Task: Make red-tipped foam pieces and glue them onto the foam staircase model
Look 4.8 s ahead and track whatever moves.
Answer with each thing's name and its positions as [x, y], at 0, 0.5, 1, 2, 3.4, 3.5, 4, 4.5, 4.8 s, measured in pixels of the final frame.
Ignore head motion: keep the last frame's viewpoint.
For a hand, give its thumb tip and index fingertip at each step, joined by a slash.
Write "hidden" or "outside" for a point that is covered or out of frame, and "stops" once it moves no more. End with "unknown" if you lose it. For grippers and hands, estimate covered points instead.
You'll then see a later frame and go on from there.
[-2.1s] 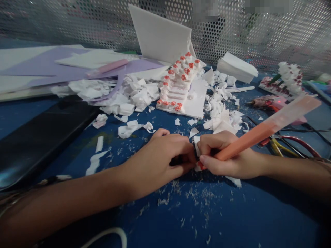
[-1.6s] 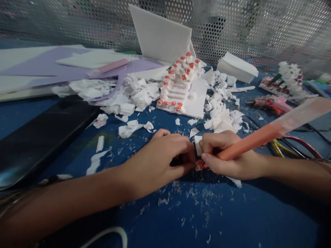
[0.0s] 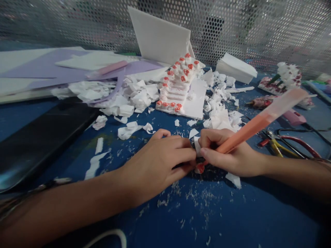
orange marker pen: [255, 126] [257, 127] [259, 131] [259, 132] [262, 127] [264, 128] [261, 128] [266, 133] [268, 132]
right hand: [199, 155]/[213, 157] [200, 153]/[215, 156] [199, 161]/[212, 162] [198, 164]/[212, 167] [200, 156]/[213, 161] [200, 157]/[213, 160] [200, 161]/[216, 164] [200, 164]/[216, 166] [201, 160]/[218, 163]

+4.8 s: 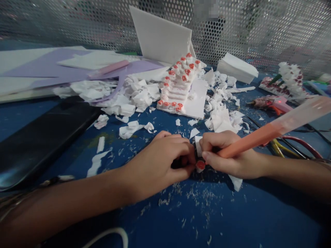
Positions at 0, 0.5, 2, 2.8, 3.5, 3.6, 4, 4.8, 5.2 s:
orange marker pen: [270, 132] [271, 132] [273, 136] [273, 136] [270, 136] [271, 132] [275, 139] stops
left hand: [190, 166]/[190, 170] [190, 165]/[188, 170] [191, 172]/[192, 168] [192, 171]/[187, 170] [190, 168]/[190, 167] [189, 168]/[189, 168] [189, 167]/[190, 166] [201, 168]/[189, 167] [198, 166]/[193, 165]
right hand: [202, 159]/[219, 163] [201, 160]/[218, 163] [202, 159]/[218, 162] [202, 161]/[217, 164] [201, 161]/[214, 163] [200, 157]/[213, 158] [201, 161]/[214, 163] stops

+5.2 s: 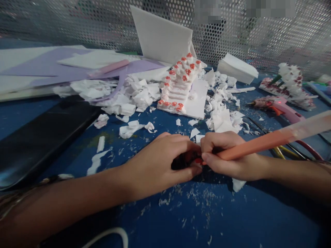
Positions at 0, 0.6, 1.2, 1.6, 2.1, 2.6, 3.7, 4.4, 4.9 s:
orange marker pen: [277, 138] [278, 139] [280, 148] [278, 161] [281, 154] [280, 155] [281, 153] [287, 141] [257, 164]
left hand: [199, 166]/[194, 165] [201, 166]/[197, 166] [200, 167]/[197, 166] [199, 167]/[195, 167] [201, 168]/[198, 167] [200, 168]/[199, 168] [203, 167]/[197, 167] [200, 169]/[199, 166] [203, 166]/[201, 162]
right hand: [202, 160]/[216, 162] [203, 156]/[216, 159] [203, 160]/[218, 164] [201, 166]/[216, 167] [202, 163]/[216, 166] [204, 164]/[217, 167] [206, 159]/[219, 164] [209, 148]/[221, 152] [214, 130]/[217, 131]

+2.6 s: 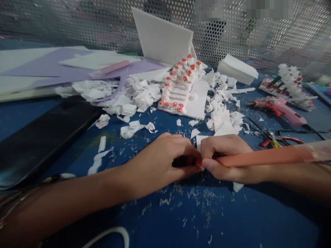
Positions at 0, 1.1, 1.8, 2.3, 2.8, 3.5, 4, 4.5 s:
orange marker pen: [279, 155] [280, 153] [283, 141] [252, 163] [225, 150] stops
small red-tipped white foam piece: [200, 165] [203, 164] [202, 164] [202, 161] [199, 150] [194, 134] [196, 133] [197, 135]
pink hot glue gun: [280, 107] [280, 107] [280, 107] [280, 107] [284, 97] [286, 93] [270, 97] [255, 106]
left hand: [200, 168]/[200, 168] [203, 166]/[197, 167] [200, 169]/[200, 166] [204, 166]/[201, 162] [204, 154]/[201, 148] [194, 138]/[194, 131] [196, 136]/[196, 129] [198, 138]/[195, 134]
right hand: [204, 163]/[218, 167] [207, 159]/[219, 164] [210, 148]/[221, 152] [214, 130]/[218, 131] [258, 109]/[259, 111] [296, 101]/[303, 106] [261, 126]/[274, 104] [256, 130]/[262, 110]

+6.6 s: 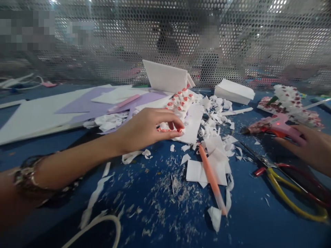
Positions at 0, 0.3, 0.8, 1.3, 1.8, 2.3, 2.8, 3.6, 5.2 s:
pink hot glue gun: [275, 125] [277, 128] [277, 128] [276, 128] [276, 128] [275, 128] [276, 129] [283, 132] [278, 133]
left hand: [182, 133]/[181, 131] [184, 127]/[182, 126] [182, 132]/[181, 132] [182, 131]/[178, 131] [177, 134]/[183, 130] [177, 137]/[182, 133] [176, 137]/[181, 131] [157, 95]/[184, 105] unknown

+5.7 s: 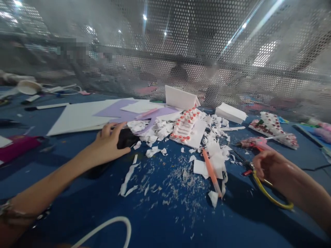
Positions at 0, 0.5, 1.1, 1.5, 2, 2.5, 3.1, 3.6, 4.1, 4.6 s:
left hand: [132, 146]/[128, 123] [151, 156]/[152, 132] [176, 164]/[176, 165] [173, 162]/[177, 162] [173, 158]/[179, 152] [180, 157]/[184, 140] [185, 153]/[188, 135] [188, 153]/[189, 138] [188, 152]/[190, 137] [201, 170]/[198, 163]

